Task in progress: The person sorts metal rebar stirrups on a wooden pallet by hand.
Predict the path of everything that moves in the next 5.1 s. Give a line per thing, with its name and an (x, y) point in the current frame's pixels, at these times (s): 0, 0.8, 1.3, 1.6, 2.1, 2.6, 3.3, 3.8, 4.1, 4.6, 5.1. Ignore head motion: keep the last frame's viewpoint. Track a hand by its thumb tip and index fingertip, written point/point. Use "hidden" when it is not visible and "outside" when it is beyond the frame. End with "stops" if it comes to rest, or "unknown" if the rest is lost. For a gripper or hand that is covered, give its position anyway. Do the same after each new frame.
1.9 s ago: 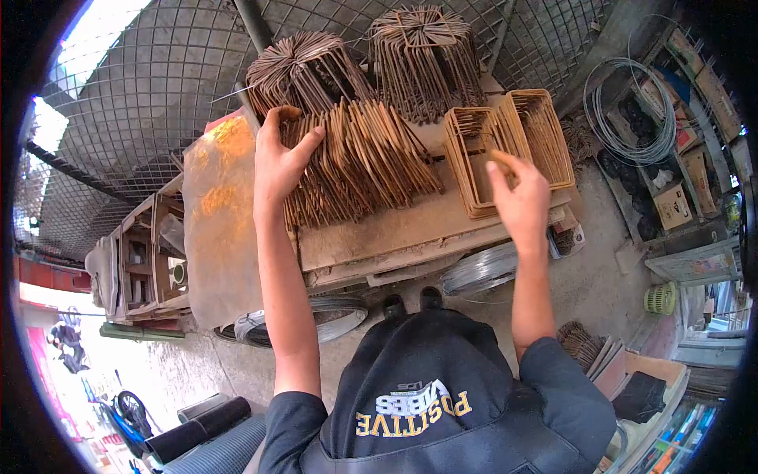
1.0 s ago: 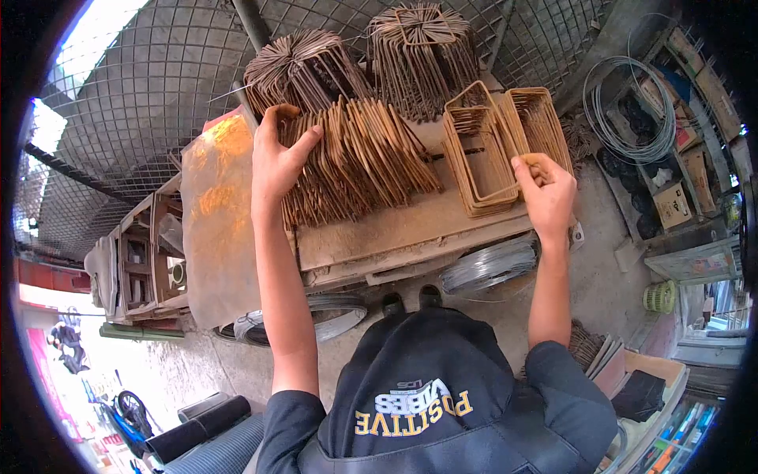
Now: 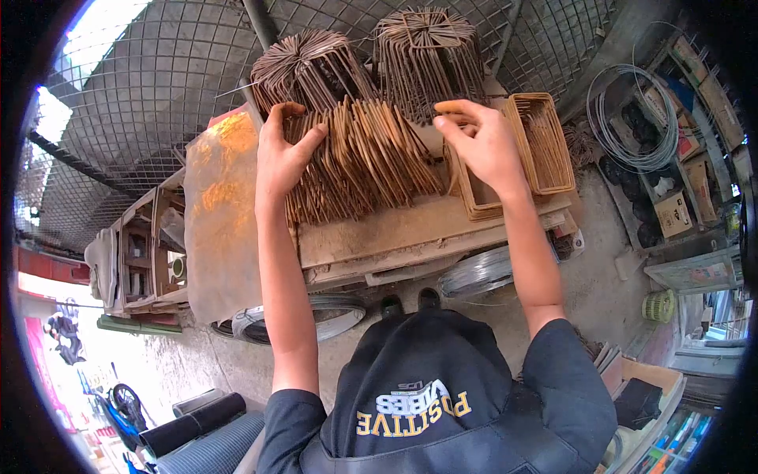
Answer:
rusty rectangular rebar stirrup: (454, 154) (426, 153) (427, 152) (427, 152) (427, 152) (427, 152) hidden hidden hidden hidden hidden
rusty rectangular rebar stirrup: hidden hidden (481, 161) (481, 161) (484, 158) (480, 151) (435, 147) (423, 149) stops
right hand: (443, 117)/(444, 108) (421, 147)/(419, 136) (510, 187)/(519, 180) (512, 193)/(521, 196) (523, 187)/(523, 192) (512, 147)/(516, 147) (425, 107)/(442, 111) (406, 121)/(423, 129) (396, 128)/(405, 134) (413, 128)/(415, 134) (423, 127)/(420, 112)

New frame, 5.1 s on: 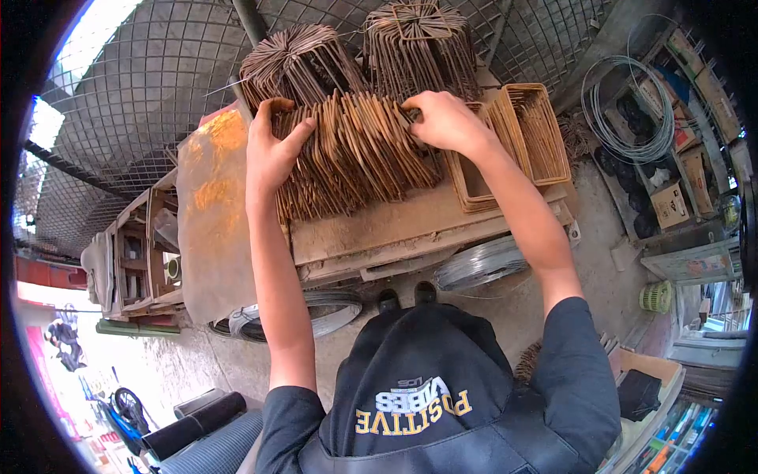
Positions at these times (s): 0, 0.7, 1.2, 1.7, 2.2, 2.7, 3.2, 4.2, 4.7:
rusty rectangular rebar stirrup: hidden hidden hidden hidden (473, 152) (474, 153) (485, 155) (433, 141) (432, 130)
right hand: (414, 119)/(410, 104) (402, 109)/(399, 100) (405, 108)/(404, 104) (438, 156)/(436, 146) (479, 171)/(483, 159) (507, 182)/(514, 189) (526, 160)/(524, 161) (411, 109)/(427, 104) (439, 117)/(453, 124)

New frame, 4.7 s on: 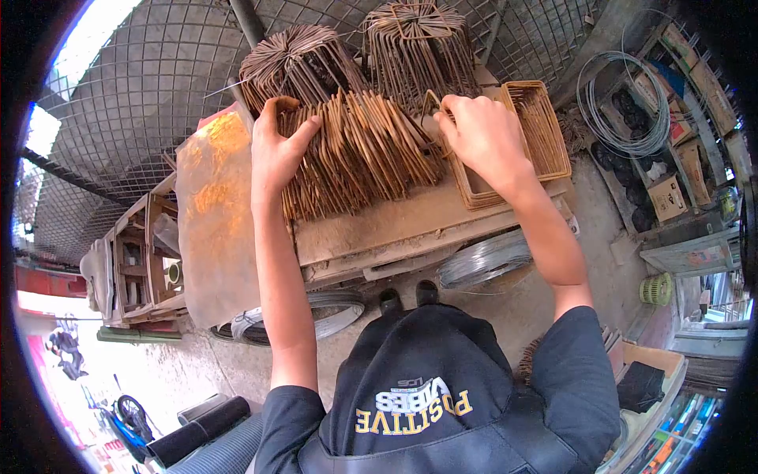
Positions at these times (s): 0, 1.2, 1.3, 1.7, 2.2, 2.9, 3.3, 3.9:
rusty rectangular rebar stirrup: (436, 128) (423, 136) (424, 135) (424, 141) (427, 143) hidden hidden hidden
rusty rectangular rebar stirrup: hidden hidden hidden hidden (477, 150) (478, 150) (482, 136) (452, 130)
right hand: (444, 115)/(457, 121) (410, 97)/(411, 99) (412, 96)/(411, 97) (407, 101)/(413, 116) (509, 159)/(519, 156) (511, 178)/(522, 180) (517, 152)/(524, 157) (453, 100)/(452, 97)

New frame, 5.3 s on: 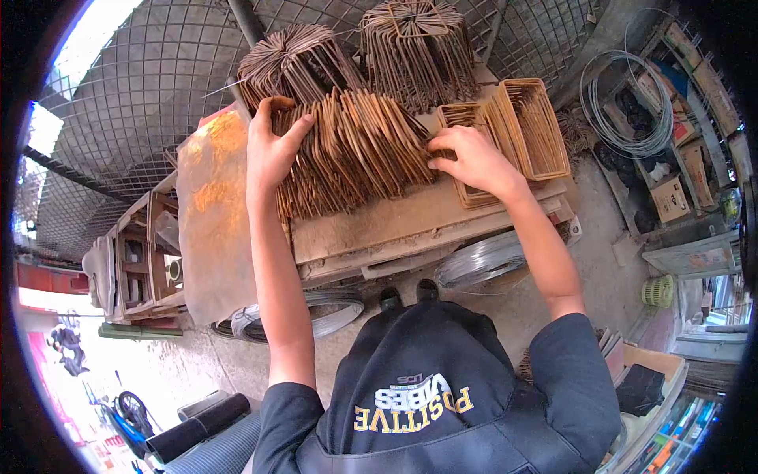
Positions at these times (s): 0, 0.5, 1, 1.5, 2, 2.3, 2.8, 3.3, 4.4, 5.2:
rusty rectangular rebar stirrup: hidden hidden (472, 151) (472, 151) (472, 151) (472, 149) (474, 127) (464, 130) (424, 129) (422, 132)
right hand: (434, 162)/(432, 146) (429, 159)/(427, 145) (454, 148)/(452, 136) (485, 156)/(488, 152) (500, 178)/(516, 190) (507, 174)/(515, 182) (502, 131)/(505, 136) (462, 100)/(462, 96) (400, 95)/(411, 109) (404, 104)/(407, 113)

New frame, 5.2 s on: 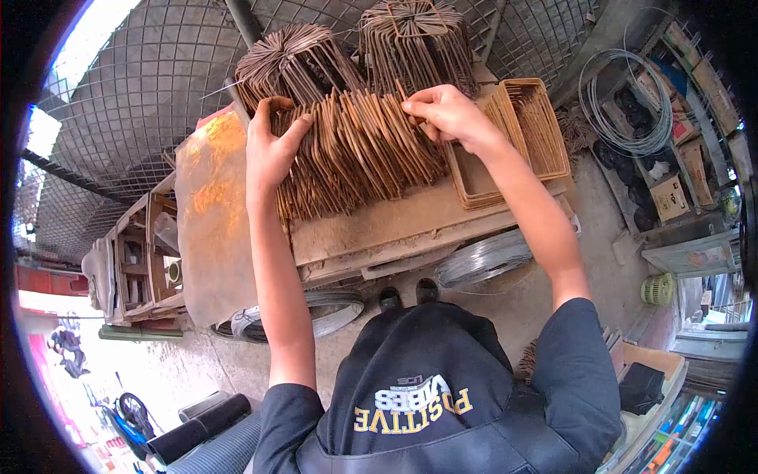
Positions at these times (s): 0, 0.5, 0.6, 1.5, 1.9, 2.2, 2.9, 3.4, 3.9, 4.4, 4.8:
rusty rectangular rebar stirrup: hidden hidden hidden (472, 152) (472, 151) (474, 139) (498, 87) (501, 86) (482, 100) (506, 78) (484, 93)
right hand: (403, 105)/(407, 113) (419, 105)/(413, 111) (417, 105)/(413, 112) (506, 170)/(510, 168) (509, 175)/(513, 171) (510, 156)/(522, 158) (539, 79)/(541, 88) (548, 89)/(543, 95) (519, 84)/(518, 94) (534, 68)/(539, 78) (517, 81)/(521, 86)

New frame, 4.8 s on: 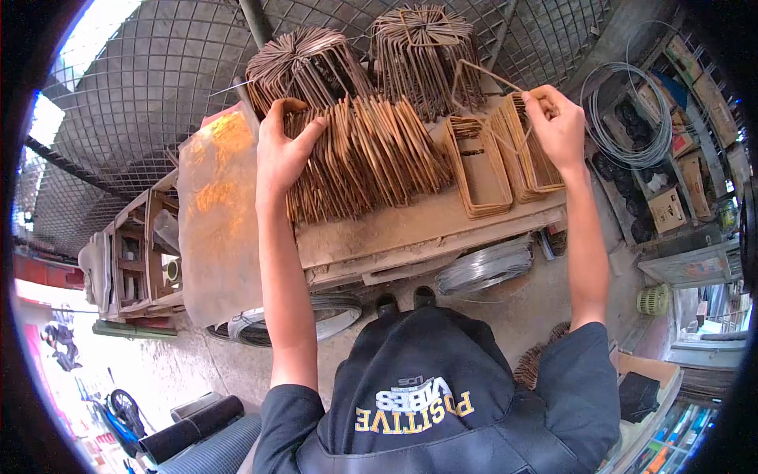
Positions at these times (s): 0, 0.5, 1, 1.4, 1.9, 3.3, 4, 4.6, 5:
row of rusty rebar stirrups: (364, 158) (364, 158) (364, 158) (364, 158) (356, 163) (349, 161) (326, 164) stops
rusty rectangular rebar stirrup: (494, 105) (469, 138) (442, 127) (442, 137) (435, 131) (424, 126) (401, 133) (406, 142) (402, 140)
thin metal tie wire: hidden hidden hidden hidden (257, 161) (255, 161) (230, 161) (416, 105) (344, 91)
left hand: (318, 121)/(299, 111) (315, 120)/(298, 110) (318, 120)/(299, 110) (318, 119)/(299, 110) (207, 130)/(230, 132) (187, 131)/(211, 147) (169, 135)/(192, 150) (212, 113)/(224, 120) (186, 142)/(204, 149)
right hand: (527, 94)/(530, 100) (464, 98)/(467, 92) (431, 92)/(439, 91) (447, 111)/(437, 103) (453, 95)/(458, 88) (438, 65)/(456, 46) (411, 68)/(436, 51) (446, 95)/(461, 90) (339, 80)/(354, 65)

